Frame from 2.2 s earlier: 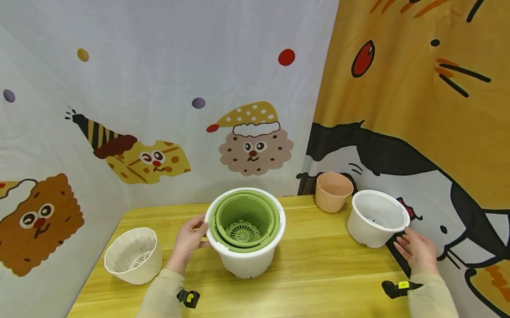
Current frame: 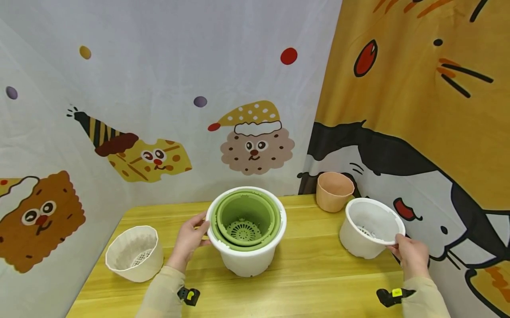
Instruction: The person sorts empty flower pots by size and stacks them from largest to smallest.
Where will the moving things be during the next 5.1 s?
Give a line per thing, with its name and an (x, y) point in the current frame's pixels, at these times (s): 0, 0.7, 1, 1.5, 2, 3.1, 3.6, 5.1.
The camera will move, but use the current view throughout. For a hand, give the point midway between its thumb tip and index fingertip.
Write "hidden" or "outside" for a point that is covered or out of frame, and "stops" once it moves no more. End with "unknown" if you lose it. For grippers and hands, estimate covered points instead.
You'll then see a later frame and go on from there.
small white flower pot: (371, 228) (354, 216) (341, 205) (322, 187) (293, 187) (263, 198) (256, 203) (244, 215)
right hand: (402, 242) (388, 230) (377, 219) (357, 199) (330, 197) (297, 204) (288, 204) (270, 210)

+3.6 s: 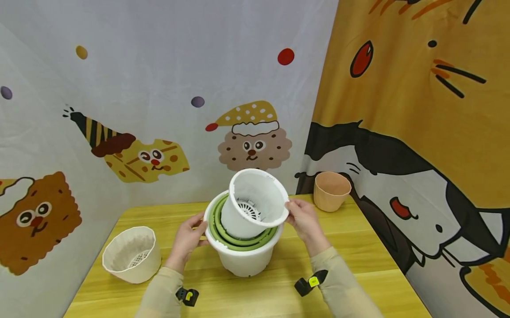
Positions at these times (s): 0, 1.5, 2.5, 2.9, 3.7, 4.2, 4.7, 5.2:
small white flower pot: (254, 203) (242, 215) stops
right hand: (286, 204) (268, 209) (280, 206) (286, 206) (287, 209) (283, 212) stops

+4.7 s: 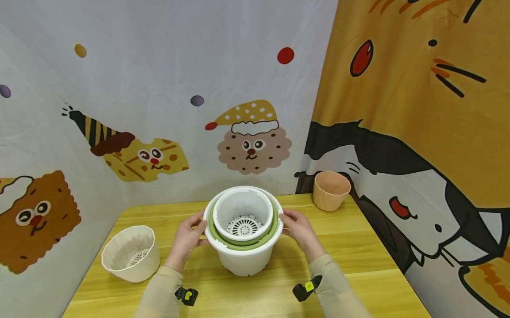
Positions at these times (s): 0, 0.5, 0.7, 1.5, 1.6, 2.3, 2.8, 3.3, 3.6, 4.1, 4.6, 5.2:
left hand: (207, 217) (201, 222) (197, 225) (181, 240) (178, 241) (145, 246) (113, 249) (93, 256) (97, 261) (105, 265) (112, 266) (111, 280)

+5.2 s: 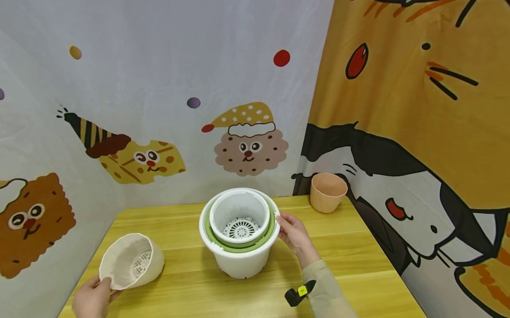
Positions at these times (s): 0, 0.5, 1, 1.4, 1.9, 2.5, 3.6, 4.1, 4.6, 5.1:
cream ribbed flower pot: (132, 261) (137, 255) (150, 230) (170, 214) (197, 203) (215, 198) (233, 209) (237, 212) (240, 216) (240, 216)
left hand: (106, 284) (110, 274) (124, 246) (146, 225) (170, 210) (191, 198) (212, 202) (215, 202) (212, 201) (208, 202)

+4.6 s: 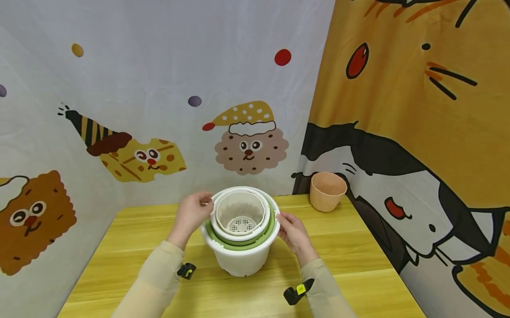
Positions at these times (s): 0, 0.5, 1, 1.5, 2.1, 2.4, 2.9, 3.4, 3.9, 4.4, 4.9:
left hand: (212, 199) (209, 200) (202, 203) (200, 211) (206, 216) stops
right hand: (277, 214) (278, 214) (277, 214) (278, 215) (277, 215) (277, 214) (300, 211) (333, 203) (343, 202) (339, 198) (343, 211)

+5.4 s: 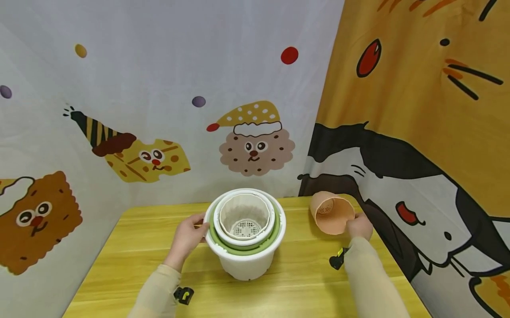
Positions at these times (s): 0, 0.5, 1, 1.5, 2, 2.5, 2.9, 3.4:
peach flower pot: (332, 213) (334, 216) (333, 208) (316, 186) (293, 170) (263, 183) (253, 200) hidden
right hand: (356, 223) (358, 224) (357, 215) (341, 194) (321, 176) (293, 182) (277, 191) unknown

